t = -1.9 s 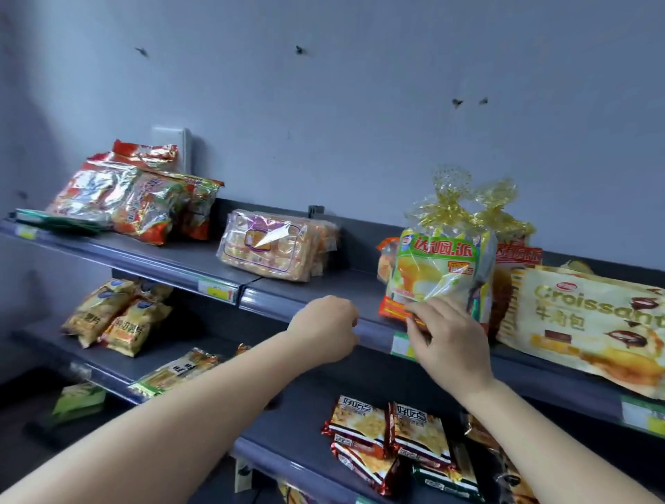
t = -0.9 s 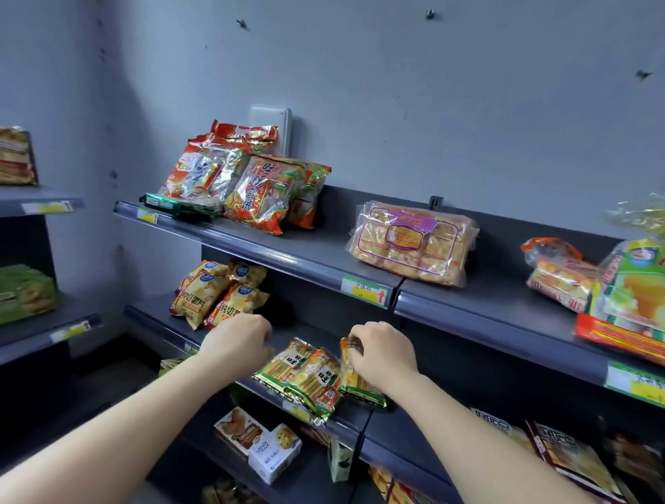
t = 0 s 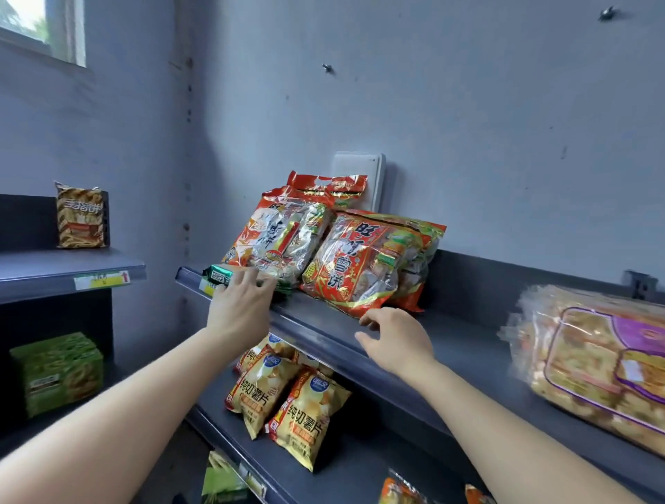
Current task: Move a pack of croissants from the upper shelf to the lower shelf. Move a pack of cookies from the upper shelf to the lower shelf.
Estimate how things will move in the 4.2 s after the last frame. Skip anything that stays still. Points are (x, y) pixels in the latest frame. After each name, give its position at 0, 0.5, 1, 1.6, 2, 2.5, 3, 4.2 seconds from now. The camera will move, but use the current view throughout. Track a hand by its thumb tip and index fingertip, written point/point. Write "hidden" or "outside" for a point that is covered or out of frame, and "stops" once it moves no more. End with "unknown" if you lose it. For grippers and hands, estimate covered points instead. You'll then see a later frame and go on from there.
green cookie pack: (244, 279) (270, 263) (334, 283) outside outside outside outside outside
left hand: (265, 309)/(270, 278) (255, 268)/(253, 254) (270, 294)/(287, 253) outside outside outside outside unknown
right hand: (354, 328)/(358, 319) (308, 273)/(312, 293) (344, 280)/(359, 260) outside outside outside outside unknown

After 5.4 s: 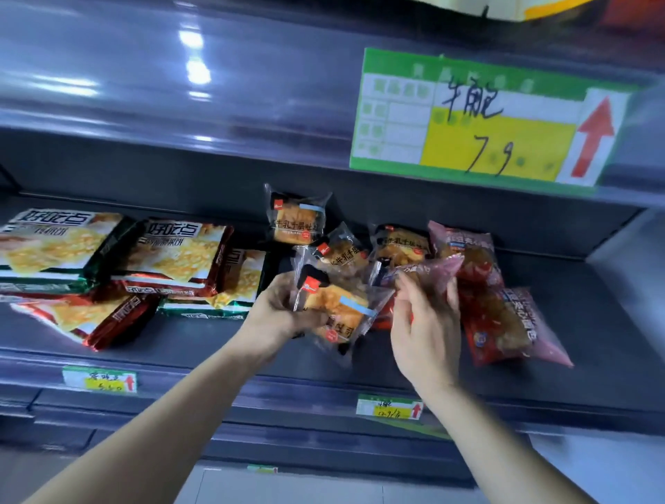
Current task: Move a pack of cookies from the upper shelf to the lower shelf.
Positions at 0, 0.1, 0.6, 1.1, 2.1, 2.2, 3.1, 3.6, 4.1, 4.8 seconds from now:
clear-wrapped toast bread: (297, 219) (297, 219) (297, 219) (297, 219) (295, 217) (299, 219) (350, 205) stops
clear-wrapped toast bread: (339, 253) (339, 253) (339, 253) (331, 251) (299, 256) (298, 254) (329, 227) (334, 223) stops
clear-wrapped toast bread: (337, 302) (335, 304) (325, 292) (325, 282) (308, 281) (308, 282) (344, 251) (342, 247) stops
clear-wrapped toast bread: (338, 335) (338, 335) (327, 326) (330, 325) (327, 324) (327, 326) (346, 282) (343, 281) (331, 272) (338, 266)
clear-wrapped toast bread: (401, 246) (401, 246) (401, 246) (401, 246) hidden hidden (402, 247) (414, 213) (348, 324) (329, 317)
pink red bean bread pack: (418, 286) (415, 283) (436, 294) (423, 321) stops
left hand: (330, 328)/(314, 294) (329, 335)/(312, 291) (320, 347)/(319, 251) (306, 360)/(301, 285) (314, 346)/(318, 247) (313, 348)/(317, 248) (330, 307)/(338, 240) (327, 302)/(319, 240) (305, 298)/(278, 246) (330, 322)/(311, 276)
right hand: (403, 291)/(400, 274) (371, 277)/(388, 255) (326, 334)/(320, 257) (341, 263)/(348, 212) (300, 217)/(298, 191) (303, 227)/(309, 209) (391, 249)/(411, 225) (414, 214)/(433, 204) (358, 302)/(375, 299) (342, 357)/(343, 258)

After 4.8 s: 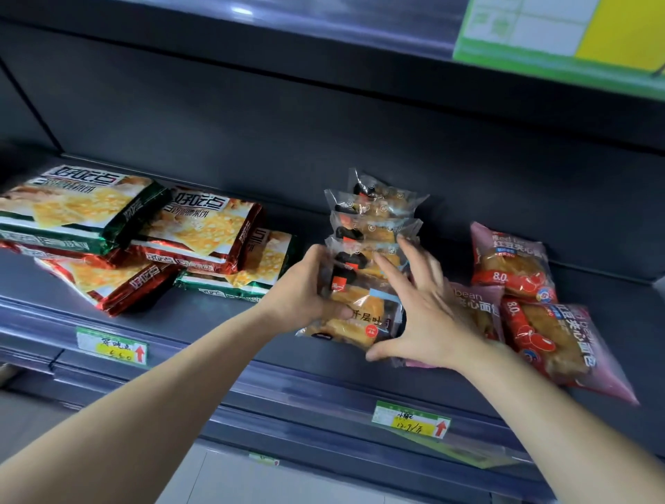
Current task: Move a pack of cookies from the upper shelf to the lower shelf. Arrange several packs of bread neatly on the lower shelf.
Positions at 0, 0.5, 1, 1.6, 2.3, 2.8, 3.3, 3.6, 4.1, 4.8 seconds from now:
clear-wrapped toast bread: (374, 230) (374, 230) (377, 230) (379, 232) (385, 234) (383, 228) (388, 232) stops
clear-wrapped toast bread: (369, 258) (370, 256) (371, 256) (377, 259) (382, 261) (389, 260) (396, 259) stops
clear-wrapped toast bread: (353, 312) (360, 297) (363, 294) (355, 301) (368, 301) (371, 294) (379, 294) stops
pink red bean bread pack: (465, 322) (465, 322) (465, 322) (465, 322) (465, 322) (455, 333) (483, 346) (492, 352) (481, 349) (478, 312)
pink red bean bread pack: (561, 346) (561, 346) (561, 346) (561, 346) (561, 346) (561, 346) (615, 358) (647, 333) (651, 306) (562, 265)
pink red bean bread pack: (511, 264) (511, 264) (511, 264) (511, 264) (511, 264) (511, 264) (511, 264) (511, 264) (526, 259) (461, 222)
left hand: (353, 317)/(338, 265) (347, 328)/(333, 226) (338, 333)/(341, 239) (331, 303)/(372, 203) (358, 312)/(358, 209) (422, 328)/(438, 245) (479, 364)/(498, 292) (479, 363)/(512, 301) (468, 364)/(509, 293) (468, 321)/(488, 263)
right hand: (363, 357)/(375, 249) (363, 333)/(392, 246) (374, 322)/(396, 242) (393, 319)/(384, 208) (391, 336)/(405, 228) (444, 363)/(463, 279) (550, 318)/(585, 296) (547, 331)/(573, 289) (557, 259)/(553, 246) (511, 257)/(498, 240)

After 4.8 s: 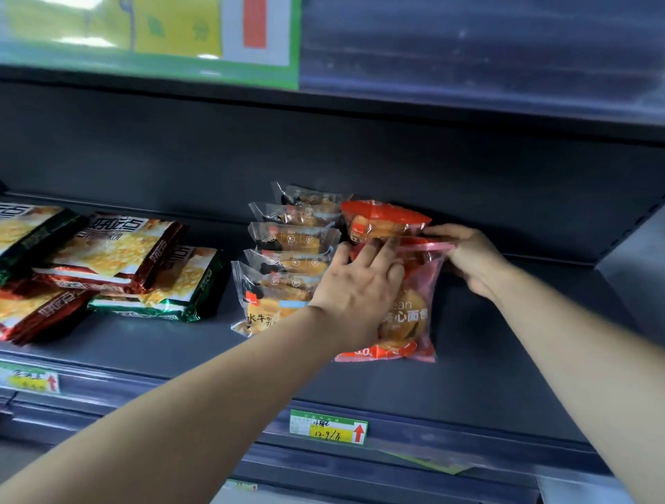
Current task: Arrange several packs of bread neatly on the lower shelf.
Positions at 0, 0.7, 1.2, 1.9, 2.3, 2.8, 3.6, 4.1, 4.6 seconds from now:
green cookie pack: (23, 237) (23, 237) (23, 237) (23, 237) (23, 237) (23, 237) (23, 237) (23, 237) outside
clear-wrapped toast bread: (294, 239) (294, 239) (294, 239) (307, 239) (312, 235) (304, 241) (303, 238) stops
clear-wrapped toast bread: (289, 265) (289, 265) (289, 265) (311, 267) (314, 262) (309, 270) (306, 268) (310, 270) (319, 260)
clear-wrapped toast bread: (272, 301) (272, 301) (272, 301) (287, 310) (303, 302) (297, 309) (287, 309) (286, 310) (276, 291)
pink red bean bread pack: (395, 310) (396, 295) (391, 295) (387, 292) (385, 287) (388, 291) (390, 296) (396, 303) (402, 298)
pink red bean bread pack: (410, 253) (414, 235) (387, 223) (383, 230) (385, 225) (396, 230) (405, 238) (405, 238) (400, 249)
left hand: (381, 319)/(396, 259) (388, 313)/(403, 219) (371, 307)/(395, 223) (299, 334)/(310, 217) (302, 317)/(308, 232) (285, 343)/(299, 243) (266, 323)/(291, 247) (260, 317)/(282, 242) (86, 265)/(82, 218)
right hand: (433, 251)/(420, 236) (425, 223)/(417, 224) (400, 225)/(412, 190) (390, 320)/(397, 215) (391, 298)/(391, 216) (335, 299)/(323, 242) (323, 266)/(318, 218) (347, 319)/(331, 215) (150, 288)/(165, 242)

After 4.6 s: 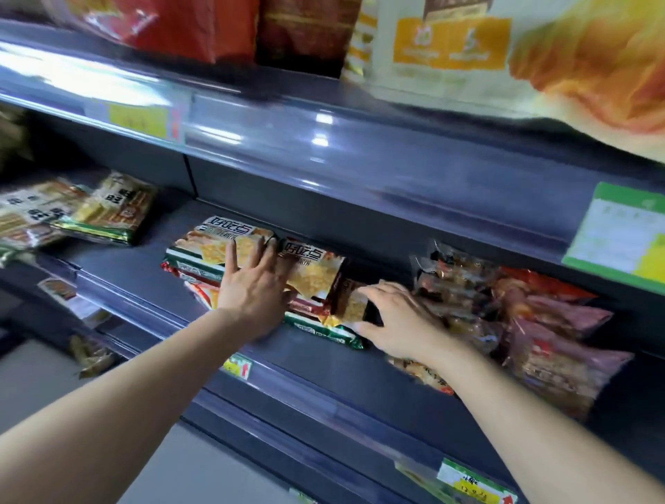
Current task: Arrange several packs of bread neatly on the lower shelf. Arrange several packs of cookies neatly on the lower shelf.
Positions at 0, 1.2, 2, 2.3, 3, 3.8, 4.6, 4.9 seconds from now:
green cookie pack: (216, 245) (309, 245) (304, 227) (299, 230) (250, 199) stops
green cookie pack: (338, 315) (338, 315) (338, 315) (338, 315) (314, 282) hidden (285, 217) (283, 223)
red cookie pack: (310, 275) (337, 251) (310, 196) (308, 203) (304, 199) stops
red cookie pack: (192, 276) (192, 276) (192, 276) (192, 276) (224, 270) (277, 250) (277, 248) (278, 261)
red cookie pack: (206, 295) (206, 295) (206, 295) (206, 295) (206, 295) (206, 295) (188, 257) (179, 229)
left hand: (297, 285)/(296, 246) (275, 234)/(271, 227) (295, 222)/(294, 208) (280, 231)/(273, 216) (236, 243)/(235, 231) (279, 230)/(279, 218) (182, 241)/(187, 237) (181, 223)/(184, 217)
right hand: (350, 318)/(356, 280) (343, 268)/(343, 255) (320, 229)/(346, 218) (324, 243)/(347, 239) (320, 258)/(326, 249) (275, 224)/(293, 220) (304, 248)/(310, 231) (305, 251)/(310, 240)

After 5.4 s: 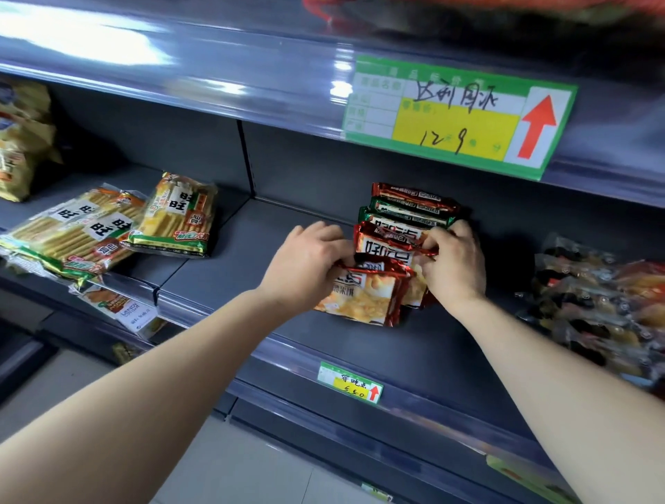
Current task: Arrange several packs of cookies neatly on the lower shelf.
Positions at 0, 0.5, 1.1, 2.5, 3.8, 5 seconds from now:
green cookie pack: (400, 227) (399, 224) (399, 221) (379, 243) stops
red cookie pack: (395, 255) (408, 248) (401, 239) (379, 237) hidden (207, 216)
red cookie pack: (362, 291) (394, 287) (388, 278) (375, 282) hidden (199, 236)
yellow rice cracker pack: (175, 215) (175, 215) (175, 215) (175, 215) (171, 212) (110, 153)
yellow rice cracker pack: (96, 239) (96, 239) (96, 239) (96, 239) (109, 246) (110, 205)
yellow rice cracker pack: (60, 220) (60, 220) (60, 220) (60, 220) (35, 204) hidden
left hand: (339, 272)/(345, 266) (376, 267)/(383, 248) (351, 284)/(373, 214) (309, 294)/(314, 232) (97, 233)/(81, 231) (91, 172)/(97, 159)
right hand: (420, 257)/(427, 249) (402, 277)/(424, 230) (415, 299)/(437, 220) (418, 282)/(402, 243) (179, 226)/(203, 231) (127, 180)/(157, 164)

